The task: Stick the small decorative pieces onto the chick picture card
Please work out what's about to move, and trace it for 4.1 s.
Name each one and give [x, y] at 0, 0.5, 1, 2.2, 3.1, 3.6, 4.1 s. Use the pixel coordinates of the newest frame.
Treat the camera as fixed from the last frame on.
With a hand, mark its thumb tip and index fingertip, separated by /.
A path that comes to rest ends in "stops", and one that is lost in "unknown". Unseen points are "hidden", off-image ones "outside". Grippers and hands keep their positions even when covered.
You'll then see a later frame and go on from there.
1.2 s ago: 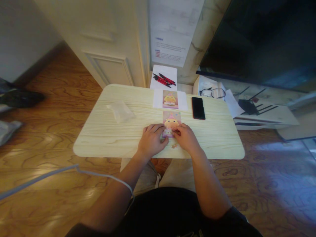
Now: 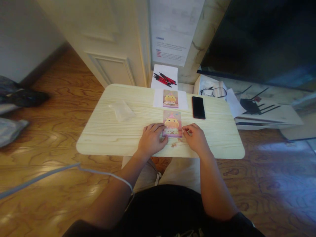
small pale decorative piece: [181, 140] [181, 140] [181, 140] [177, 132] [180, 131] [180, 131] [176, 131]
right hand: [184, 131]/[181, 130] [186, 139]/[184, 138] [183, 143]/[181, 142] [178, 132]/[176, 131] [184, 131]/[180, 129] [183, 131]/[183, 130] [178, 133]/[175, 130]

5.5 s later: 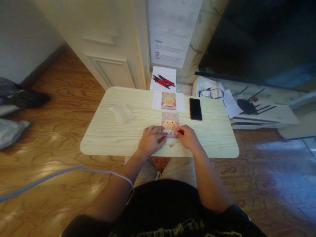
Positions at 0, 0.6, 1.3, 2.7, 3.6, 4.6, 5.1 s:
small pale decorative piece: [175, 132] [174, 133] [174, 132] [167, 131] [169, 132] stops
left hand: [166, 137]/[168, 135] [165, 138]/[168, 135] [164, 137]/[167, 130] [164, 138]/[164, 129] [164, 137]/[166, 130] stops
right hand: [177, 133]/[175, 132] [175, 133]/[174, 133] [175, 133]/[174, 132] [170, 131]/[167, 131] [171, 133]/[169, 130] [170, 136]/[167, 133] [170, 136]/[167, 133]

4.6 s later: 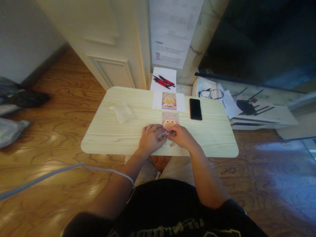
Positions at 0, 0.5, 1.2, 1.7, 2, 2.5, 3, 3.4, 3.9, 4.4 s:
left hand: [165, 136]/[167, 131] [165, 136]/[167, 131] [165, 135]/[167, 132] [165, 135]/[166, 130] [165, 135]/[166, 131] [166, 136]/[167, 130] [167, 139]/[168, 138] [165, 137]/[165, 130] stops
right hand: [170, 135]/[167, 132] [170, 135]/[167, 132] [193, 135]/[192, 135] [193, 138]/[192, 138] [188, 143]/[188, 141] [188, 138]/[186, 138] [188, 136]/[185, 135] [186, 138]/[184, 137] [177, 144]/[175, 141] [176, 143]/[174, 143]

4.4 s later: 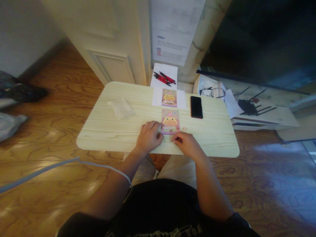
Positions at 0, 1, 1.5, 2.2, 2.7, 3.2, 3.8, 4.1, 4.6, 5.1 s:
small pinkish decorative piece: [172, 140] [173, 133] [172, 132] [172, 130] [170, 129] [168, 129] [168, 131] [170, 127] [166, 129] [168, 129]
left hand: [160, 134]/[164, 126] [167, 138]/[169, 135] [168, 138]/[170, 130] [165, 135]/[165, 126] stops
right hand: [175, 141]/[173, 141] [175, 134]/[175, 133] [173, 133]/[173, 132] [172, 130]/[169, 128] [171, 129]/[168, 127] [170, 130]/[168, 128] [169, 131]/[168, 130] [172, 127]/[169, 126] [169, 129]/[164, 128] [172, 128]/[166, 126]

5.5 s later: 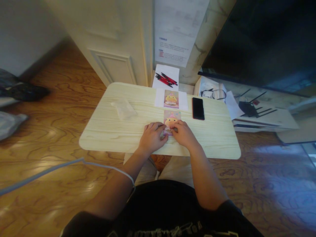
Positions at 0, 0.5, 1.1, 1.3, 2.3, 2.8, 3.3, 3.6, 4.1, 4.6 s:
right hand: [174, 130]/[170, 129] [170, 130]/[167, 129] [171, 131]/[169, 131] [171, 131]/[166, 131] [184, 132]/[181, 129] [184, 135]/[183, 129] [183, 135]/[183, 128] [183, 135]/[183, 128] [183, 135]/[182, 128] [180, 137]/[180, 128]

